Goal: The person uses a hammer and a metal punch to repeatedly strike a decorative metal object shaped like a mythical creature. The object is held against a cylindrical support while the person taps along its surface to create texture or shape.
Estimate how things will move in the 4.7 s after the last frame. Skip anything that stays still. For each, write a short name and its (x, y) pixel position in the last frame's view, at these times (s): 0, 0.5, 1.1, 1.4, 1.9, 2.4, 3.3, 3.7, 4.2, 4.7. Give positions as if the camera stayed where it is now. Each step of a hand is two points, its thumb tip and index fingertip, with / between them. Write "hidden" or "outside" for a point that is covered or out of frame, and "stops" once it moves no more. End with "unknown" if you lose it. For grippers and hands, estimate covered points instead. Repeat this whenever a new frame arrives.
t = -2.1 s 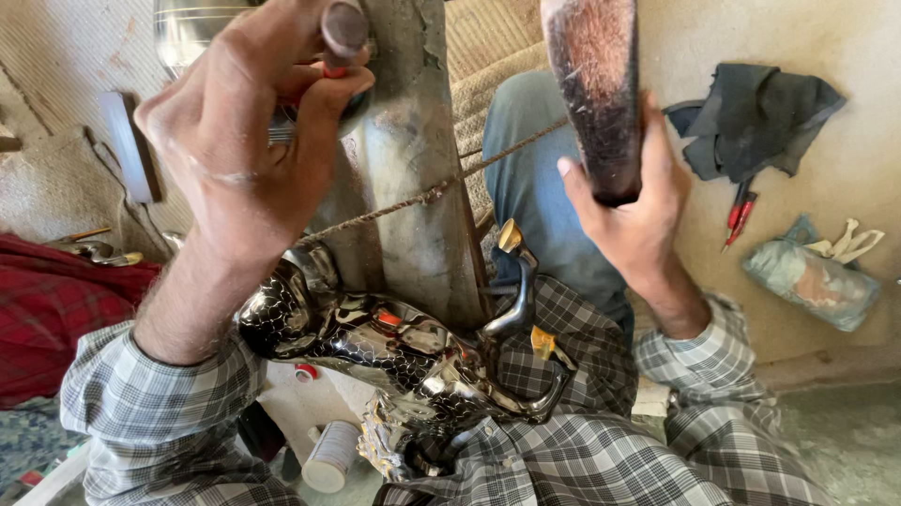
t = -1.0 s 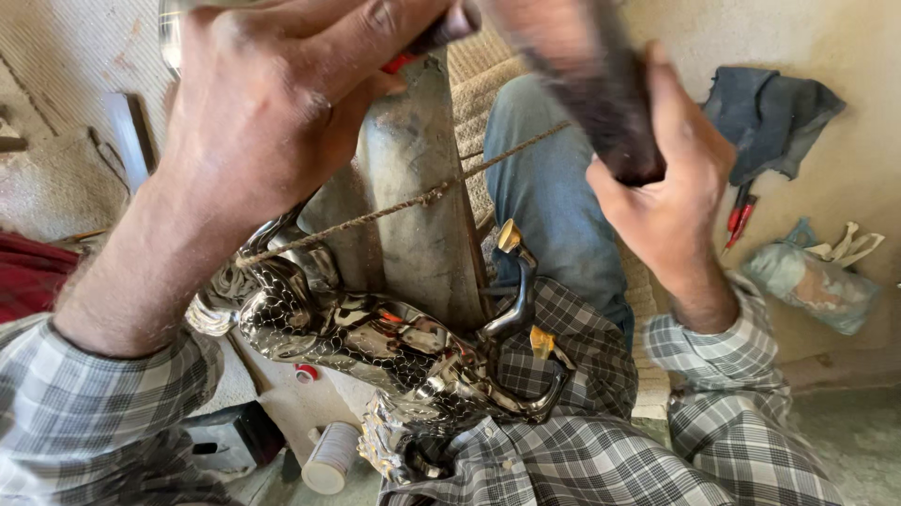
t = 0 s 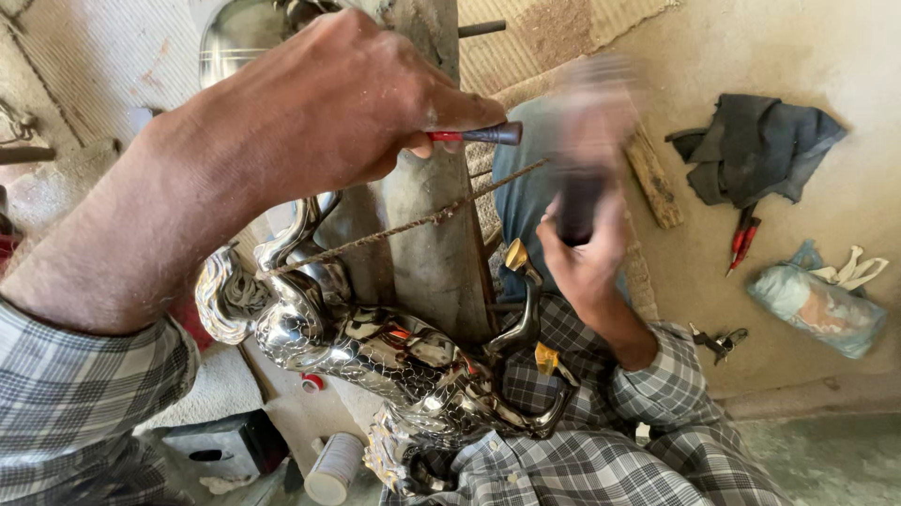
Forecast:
red metal punch with grey head: (462, 136) (460, 122) (454, 107) (442, 120) (438, 132) (432, 93) (382, 107) (322, 116) (290, 102) (252, 85)
dark wooden mallet stick: (588, 152) (601, 151) (569, 162) (625, 151) (600, 167) (712, 82) (567, 89) (615, 73) (368, 167) (574, 130)
left hand: (401, 113)/(494, 108) (407, 108)/(499, 99) (422, 91)/(481, 88) (410, 145)/(465, 103) (414, 146)/(475, 123) (411, 110)/(453, 58) (378, 102)/(379, 57) (338, 107)/(346, 100) (334, 171)/(276, 150) (307, 87)/(232, 64)
right hand: (551, 215)/(583, 174) (548, 228)/(613, 162) (540, 233)/(597, 171) (556, 214)/(635, 160) (565, 207)/(605, 170) (603, 163)/(714, 94) (668, 137)/(724, 53) (640, 142)/(567, 94) (624, 136)/(499, 128) (600, 179)/(634, 93)

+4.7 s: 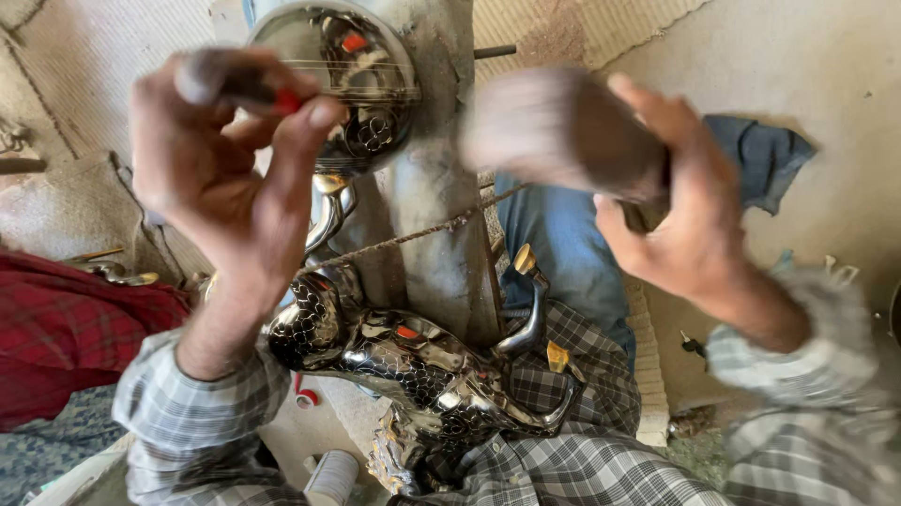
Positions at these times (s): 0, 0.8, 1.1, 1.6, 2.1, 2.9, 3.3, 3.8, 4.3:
red metal punch with grey head: (260, 93) (457, 94) (450, 80) (432, 83) (442, 74) (446, 87) (378, 94) hidden hidden
dark wooden mallet stick: (570, 134) (722, 130) (658, 82) (588, 82) (614, 97) (703, 83) (638, 68) (457, 86) (403, 188)
left hand: (313, 94)/(243, 71) (435, 136)/(499, 56) (418, 116)/(470, 32) (386, 101)/(437, 34) (416, 119)/(465, 25) (413, 108)/(455, 42) (364, 97)/(365, 50) (337, 132)/(265, 131) (340, 144)/(281, 146)
right hand: (595, 180)/(628, 97) (583, 205)/(707, 139) (589, 171)/(633, 103) (622, 165)/(687, 79) (588, 192)/(649, 110) (634, 154)/(690, 77) (683, 115)/(664, 37) (645, 165)/(575, 117) (608, 189)/(549, 146)

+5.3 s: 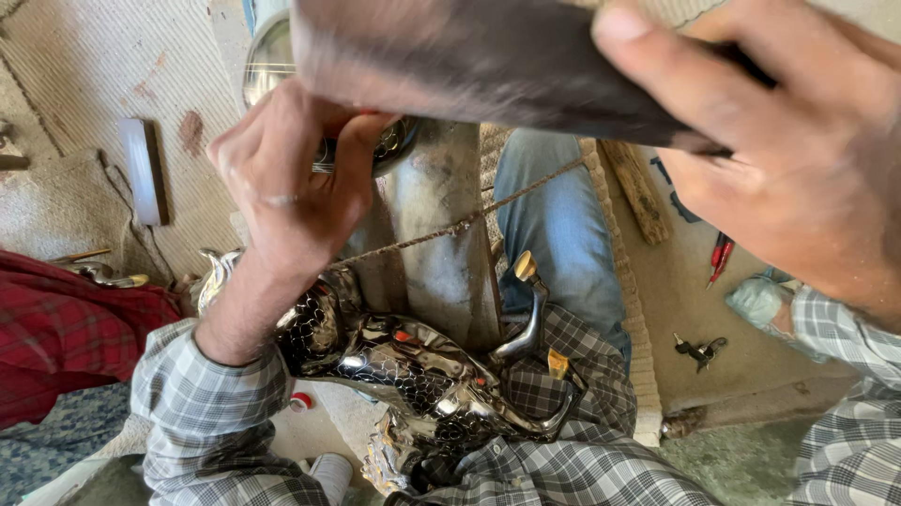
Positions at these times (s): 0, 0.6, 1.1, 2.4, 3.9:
red metal punch with grey head: hidden (416, 88) (452, 100) (343, 85) (447, 94)
dark wooden mallet stick: (493, 63) (818, 77) (581, 90) (514, 43) (625, 78)
left hand: (364, 95)/(360, 93) (379, 106)/(417, 63) (416, 117)/(444, 61) (340, 93)/(310, 31) (407, 127)/(471, 67)
right hand: (674, 94)/(651, 1) (671, 114)/(733, 27) (631, 157)/(702, 91) (664, 102)/(661, 36) (608, 147)/(685, 91)

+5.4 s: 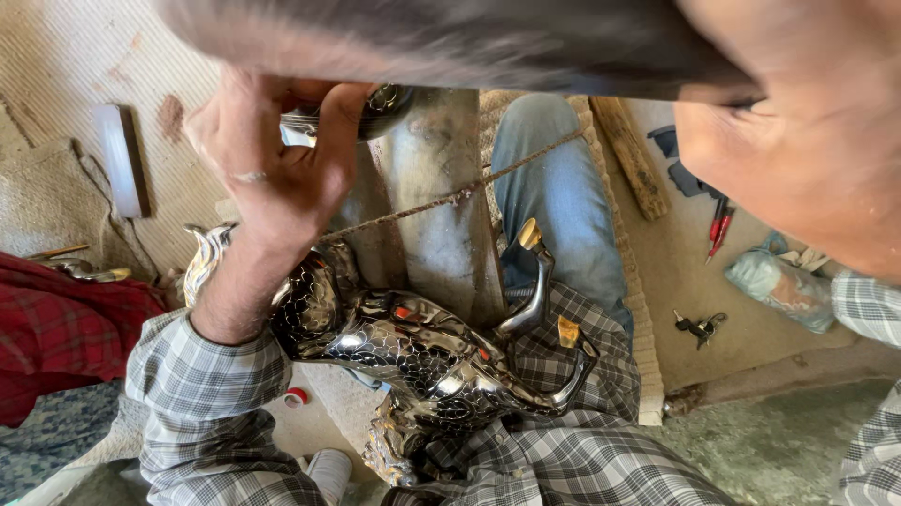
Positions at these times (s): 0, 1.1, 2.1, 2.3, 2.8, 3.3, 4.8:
red metal punch with grey head: hidden (436, 87) (455, 154) (452, 159) (438, 74) (460, 116) (372, 80)
dark wooden mallet stick: (465, 39) (565, 78) (614, 190) (635, 224) (649, 215) (698, 180) (551, 94)
left hand: (336, 85)/(323, 66) (395, 103)/(441, 52) (390, 133)/(489, 138) (390, 128)/(482, 144) (410, 97)/(469, 63) (436, 114)/(503, 103) (372, 80)/(351, 70)
right hand: (669, 91)/(601, 49) (611, 126)/(654, 64) (556, 150)/(598, 147) (557, 165)/(577, 160) (573, 173)/(603, 172) (559, 170)/(612, 148) (627, 141)/(678, 101)

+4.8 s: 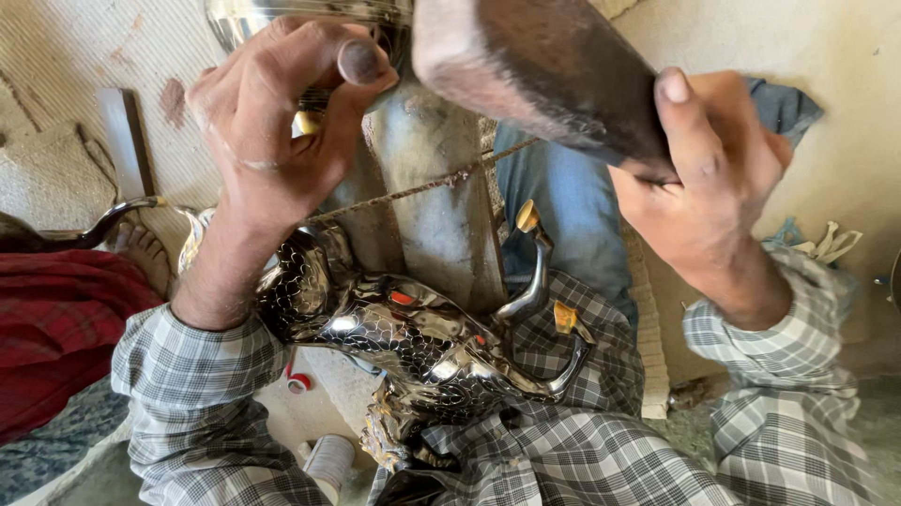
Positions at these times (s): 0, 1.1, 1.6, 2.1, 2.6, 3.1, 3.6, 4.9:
red metal punch with grey head: (358, 65) (439, 92) (456, 120) outside (430, 84) (443, 66) (456, 98) (465, 143)
dark wooden mallet stick: (549, 77) (568, 86) (665, 137) (634, 132) (652, 126) (699, 128) (746, 174) (652, 184)
left hand: (359, 64)/(333, 54) (382, 93)/(434, 65) (389, 107)/(491, 106) (359, 59)/outside (421, 118)/(490, 45) (433, 87)/(497, 17) (424, 117)/(506, 75) (425, 152)/(499, 142)
right hand: (631, 126)/(684, 84) (631, 145)/(677, 90) (587, 166)/(668, 128) (561, 196)/(600, 170) (556, 186)/(609, 155) (582, 178)/(669, 140) (594, 171)/(702, 141) (575, 166)/(637, 151)

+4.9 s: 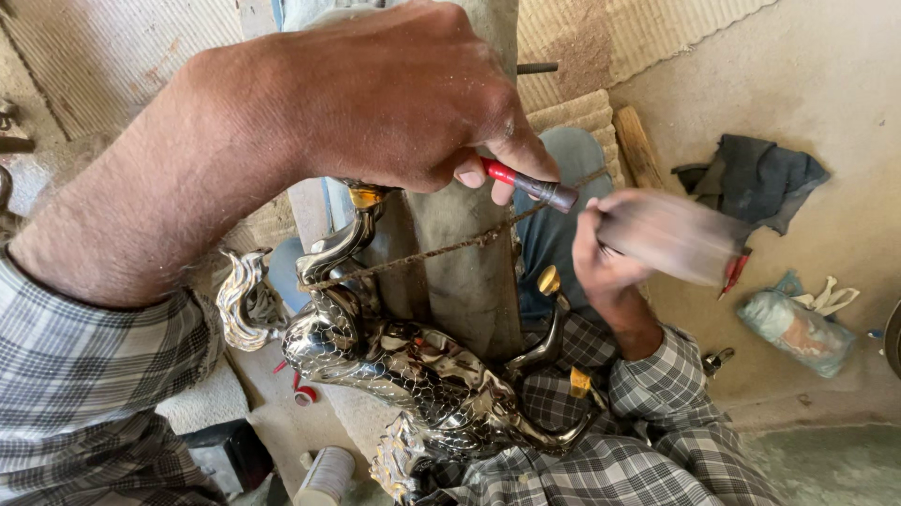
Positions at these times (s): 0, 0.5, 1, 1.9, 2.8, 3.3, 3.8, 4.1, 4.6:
red metal punch with grey head: (515, 179) (518, 160) (516, 97) (390, 73) (408, 60) (511, 90) (511, 122) (514, 146) (522, 164)
dark wooden mallet stick: (669, 236) (717, 230) (794, 110) (894, 35) (697, 51) (804, 135) (646, 136) (727, 181) (643, 190)
left hand: (478, 181)/(546, 181) (475, 154)/(557, 146) (472, 129)/(544, 58) (403, 77)/(383, 19) (427, 78)/(386, 18) (476, 133)/(551, 60) (481, 144)/(561, 94) (452, 149)/(569, 133) (449, 150)/(561, 156)
right hand: (597, 211)/(660, 205) (609, 201)/(699, 196) (660, 179)/(779, 136) (754, 106)/(759, 18) (711, 99)/outside (670, 186)/(813, 146) (618, 199)/(702, 149) (611, 203)/(706, 178) (624, 192)/(646, 182)

